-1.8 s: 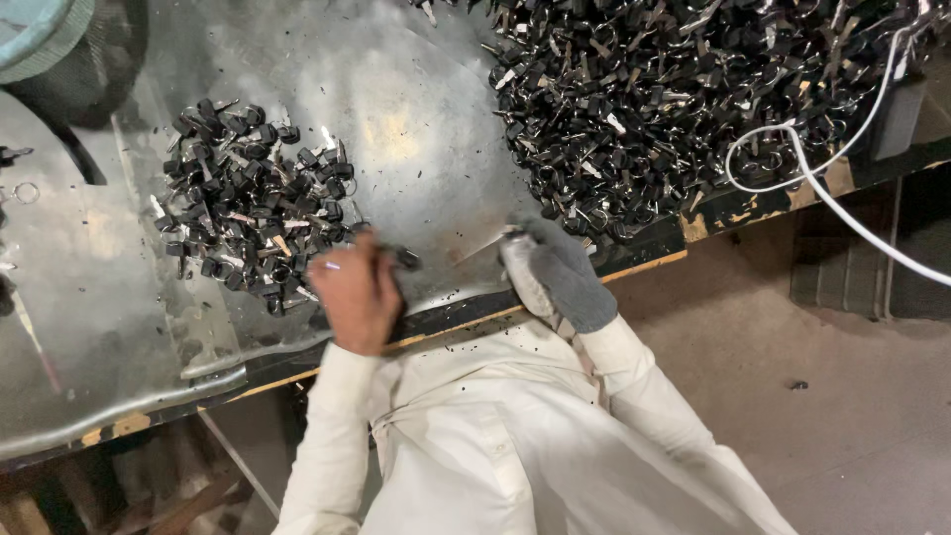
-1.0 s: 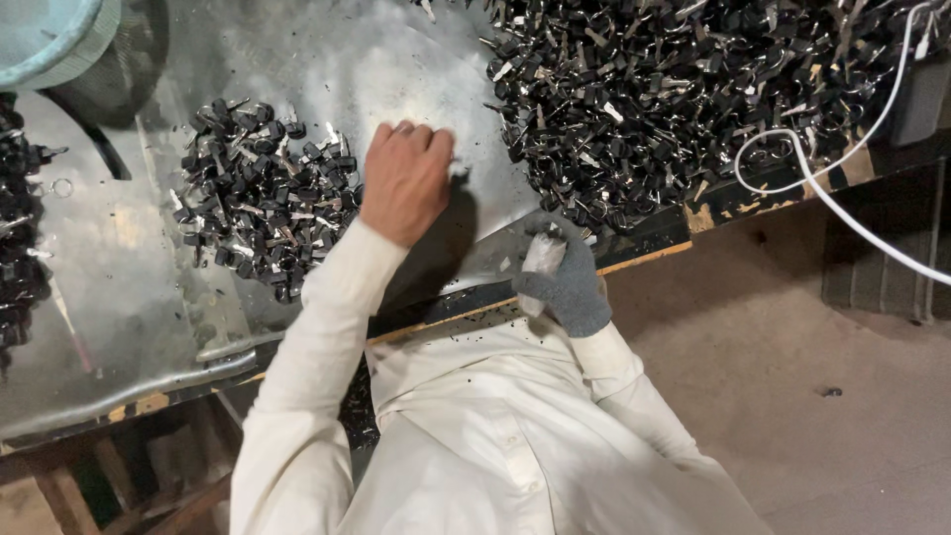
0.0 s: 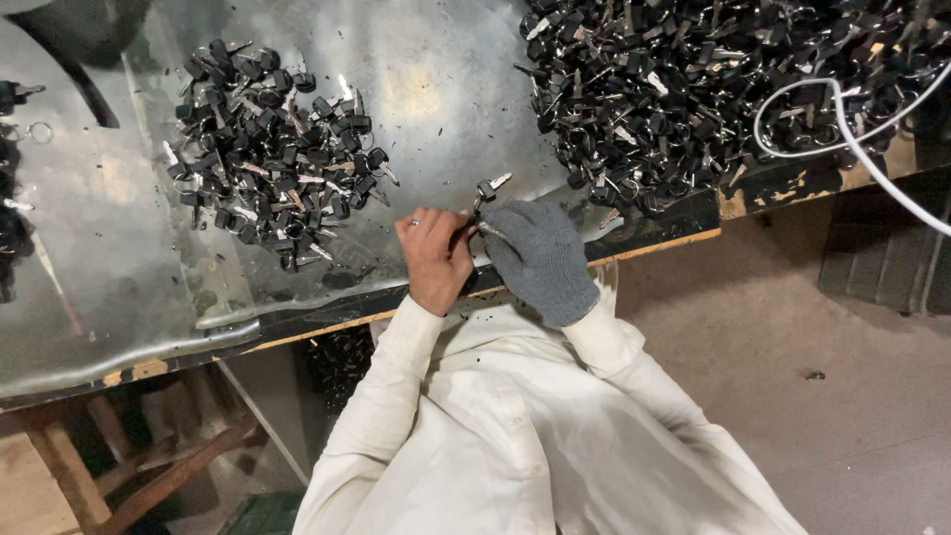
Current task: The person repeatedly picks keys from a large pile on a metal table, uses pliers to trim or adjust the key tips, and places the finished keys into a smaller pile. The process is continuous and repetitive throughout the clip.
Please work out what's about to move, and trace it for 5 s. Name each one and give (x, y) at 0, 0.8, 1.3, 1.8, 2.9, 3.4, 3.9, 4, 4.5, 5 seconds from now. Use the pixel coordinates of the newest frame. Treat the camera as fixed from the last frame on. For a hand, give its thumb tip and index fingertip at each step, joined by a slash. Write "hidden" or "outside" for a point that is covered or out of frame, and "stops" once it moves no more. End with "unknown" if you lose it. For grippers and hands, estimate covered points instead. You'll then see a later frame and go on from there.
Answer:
trimming tool with white-wrapped handle: (502, 239) (483, 251) (481, 238) (536, 248) (534, 235) (512, 245) (500, 248) (495, 240) (506, 243) (493, 251)
black-headed keys on a ring: (478, 204) (471, 208) (471, 204) (485, 262) (493, 208) (489, 205) (492, 210) (493, 198) (500, 206) (483, 204)
left hand: (461, 228)/(464, 220) (453, 228)/(463, 208) (452, 236)/(463, 209) (509, 279)/(487, 253) (487, 222)/(481, 204) (472, 224)/(471, 222) (471, 226)/(474, 225) (469, 231)/(476, 224) (479, 231)/(482, 221) (464, 223)/(475, 205)
right hand: (493, 238)/(493, 210) (476, 239)/(476, 218) (480, 241)/(478, 210) (503, 264)/(521, 209) (518, 235)/(539, 199) (503, 248)/(504, 224) (498, 245)/(494, 222) (492, 242)/(490, 215) (499, 243)/(496, 221) (493, 247)/(488, 224)

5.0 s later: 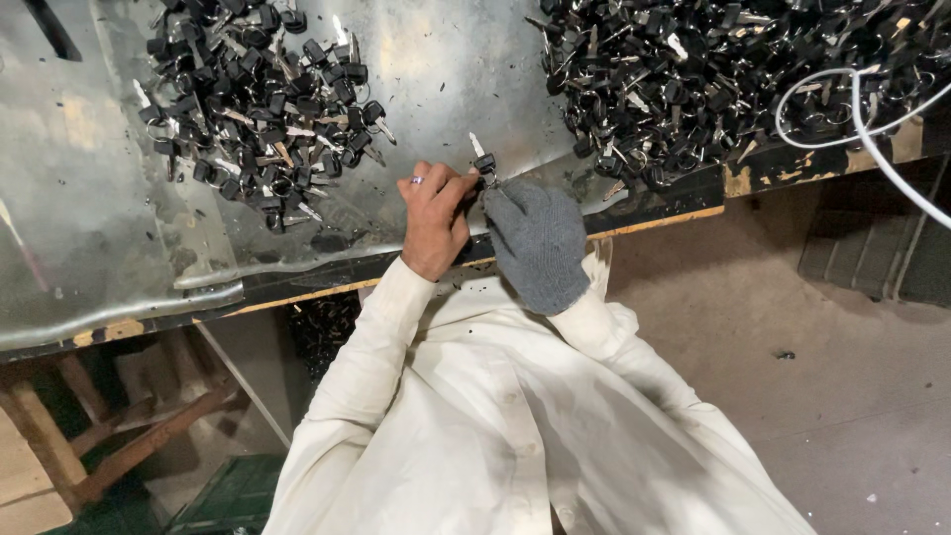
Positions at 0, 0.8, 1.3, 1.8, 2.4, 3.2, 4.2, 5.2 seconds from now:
trimming tool with white-wrapped handle: (495, 223) (491, 222) (500, 229) (526, 214) (539, 216) (485, 216) (573, 212) (566, 176)
black-headed keys on a ring: (484, 172) (487, 178) (468, 175) (470, 202) (487, 241) (488, 169) hidden hidden
black-headed keys on a ring: hidden hidden hidden hidden hidden hidden (625, 65) (526, 160)
left hand: (462, 192)/(475, 173) (465, 205)/(445, 164) (449, 207)/(449, 177) (456, 223)/(451, 188) (504, 255)/(495, 236) (460, 201)/(470, 192) (613, 101)/(652, 63) (499, 192)/(516, 167)
right hand: (495, 219)/(492, 194) (487, 224)/(491, 195) (491, 234)/(491, 208) (521, 198)/(509, 150) (509, 227)/(522, 162) (489, 203)/(487, 180) (543, 218)/(576, 186) (549, 185)/(575, 132)

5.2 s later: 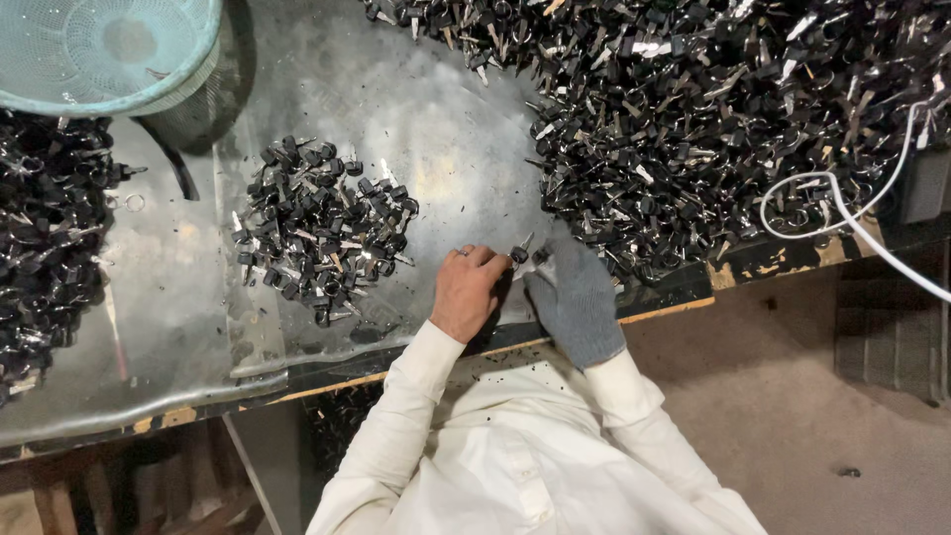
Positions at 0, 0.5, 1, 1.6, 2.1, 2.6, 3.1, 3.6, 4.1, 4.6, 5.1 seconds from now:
trimming tool with white-wrapped handle: (544, 269) (512, 298) (519, 289) (491, 295) (500, 308) (495, 299) (480, 306) (512, 304) (526, 268) (491, 293) (484, 302)
black-headed keys on a ring: (516, 259) (502, 272) (496, 267) (494, 265) (484, 261) (483, 267) (480, 265) (474, 304) (489, 282) (479, 269) (475, 269)
left hand: (495, 285)/(507, 264) (481, 297)/(489, 285) (486, 282)/(485, 276) (471, 291)/(479, 270) (471, 285)/(450, 256) (460, 295)/(463, 273) (465, 295)/(455, 267) (482, 307)/(473, 274) (474, 298)/(478, 280) (460, 288)/(464, 278) (453, 284)/(460, 267)
right hand: (532, 276)/(547, 236) (505, 294)/(503, 271) (505, 296)/(512, 272) (492, 300)/(491, 279) (497, 315)/(493, 294) (492, 304)/(489, 282) (476, 299)/(470, 273) (491, 315)/(501, 265) (503, 274)/(520, 233) (486, 296)/(487, 274) (480, 304)/(478, 281)

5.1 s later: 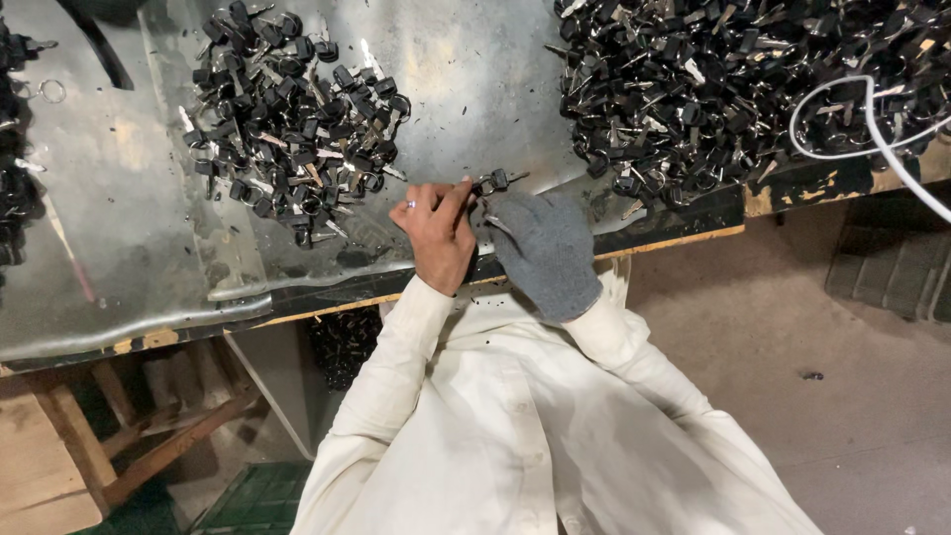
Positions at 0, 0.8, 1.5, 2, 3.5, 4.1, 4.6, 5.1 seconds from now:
trimming tool with white-wrapped handle: (501, 227) (523, 232) (500, 222) (537, 187) (596, 223) (583, 225) (550, 228) (555, 186)
black-headed keys on a ring: (489, 184) (487, 182) (473, 189) (487, 147) (397, 95) hidden hidden hidden
black-headed keys on a ring: hidden hidden hidden hidden hidden (514, 186) (495, 247) (519, 176)
left hand: (462, 201)/(471, 182) (463, 203)/(459, 182) (468, 219)/(455, 186) (475, 166)/(482, 147) (384, 123)/(383, 80) (527, 183)/(519, 175) (497, 243)/(490, 207) (506, 201)/(516, 180)
right hand: (496, 230)/(495, 202) (509, 212)/(503, 191) (488, 225)/(482, 205) (531, 181)/(531, 156) (583, 229)/(607, 171) (548, 235)/(581, 192) (530, 248)/(533, 198) (532, 192)/(557, 147)

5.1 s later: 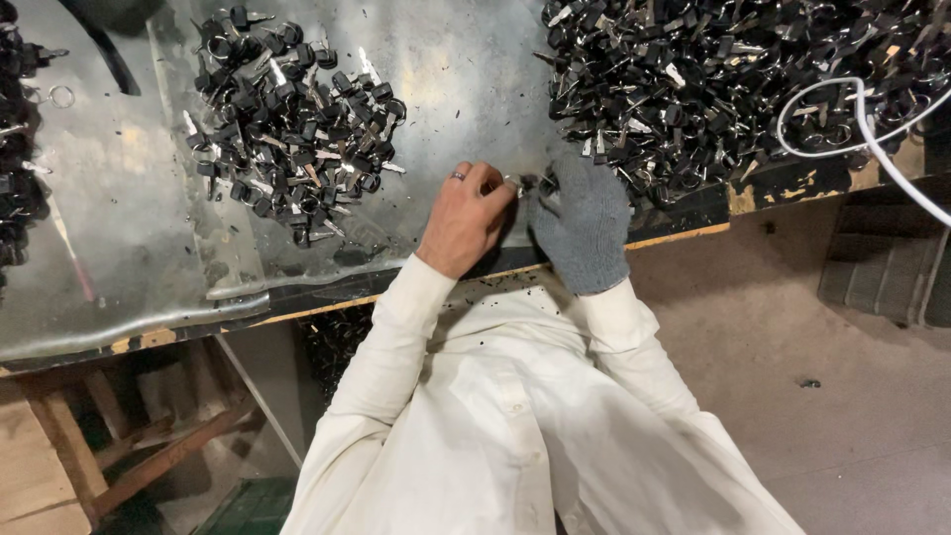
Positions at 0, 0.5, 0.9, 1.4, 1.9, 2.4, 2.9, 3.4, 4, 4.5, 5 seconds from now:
trimming tool with white-wrapped handle: (548, 193) (513, 215) (526, 214) (498, 218) (488, 235) (522, 235) (525, 203) (501, 221) (510, 230) (500, 239) (510, 248)
black-headed keys on a ring: (514, 184) (491, 183) (493, 186) (486, 178) (475, 195) (484, 237) (484, 178) (490, 185) (498, 183) (491, 190) (495, 194)
left hand: (501, 208)/(511, 189) (480, 209)/(486, 195) (478, 202)/(471, 177) (477, 206)/(479, 184) (475, 221)/(460, 190) (504, 245)/(477, 219) (478, 200)/(469, 169) (469, 207)/(477, 199) (489, 212)/(486, 207) (478, 216)/(488, 203) (483, 219)/(467, 188)
right hand: (527, 200)/(549, 156) (509, 218)/(511, 192) (507, 211)/(512, 190) (496, 216)/(495, 193) (486, 232)/(483, 205) (497, 255)/(506, 200) (512, 199)/(534, 154) (499, 221)/(499, 195) (505, 225)/(508, 199) (500, 238)/(508, 216) (516, 247)/(516, 224)

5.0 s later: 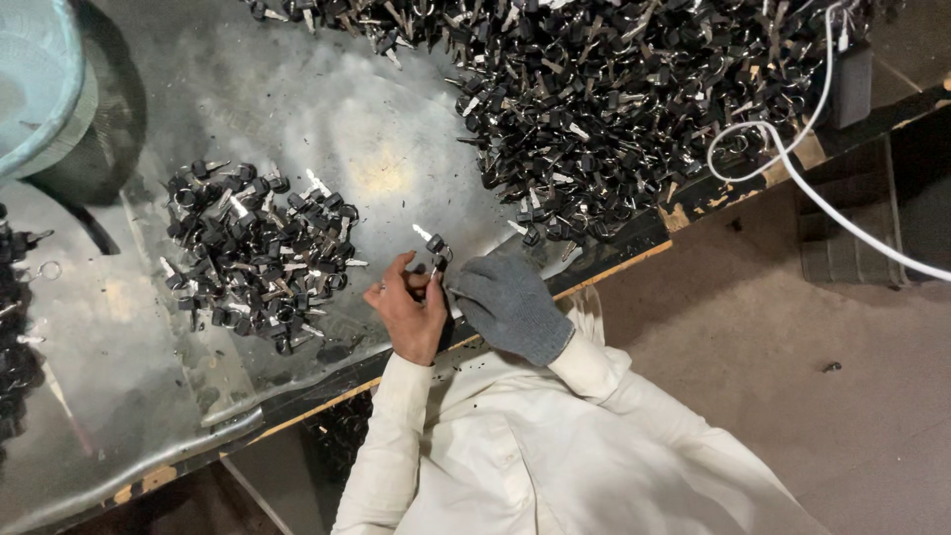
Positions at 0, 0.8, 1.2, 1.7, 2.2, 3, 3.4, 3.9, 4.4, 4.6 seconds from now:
trimming tool with white-wrapped handle: (456, 300) (448, 301) (494, 278) (493, 286) (491, 261) (441, 277) (482, 275) (518, 253) (506, 274) (499, 235)
black-headed keys on a ring: (440, 254) (437, 269) (443, 286) (451, 307) (465, 266) (429, 245) (383, 239) hidden hidden hidden
black-headed keys on a ring: hidden hidden hidden hidden hidden hidden hidden (500, 117) (475, 269) (473, 240)
left hand: (435, 278)/(413, 255) (439, 292)/(424, 265) (433, 303)/(430, 277) (462, 311)/(451, 295) (457, 287)/(458, 273) (423, 277)/(426, 268) (371, 259)/(368, 239) (515, 147)/(513, 115) (478, 286)/(481, 266) (468, 271)/(470, 249)
right hand: (461, 298)/(456, 278) (454, 308)/(446, 283) (478, 285)/(470, 238) (467, 295)/(467, 242) (473, 266)/(471, 230) (441, 274)/(434, 251) (468, 281)/(465, 243) (493, 269)/(510, 229) (479, 283)/(483, 239) (482, 246)/(487, 210)

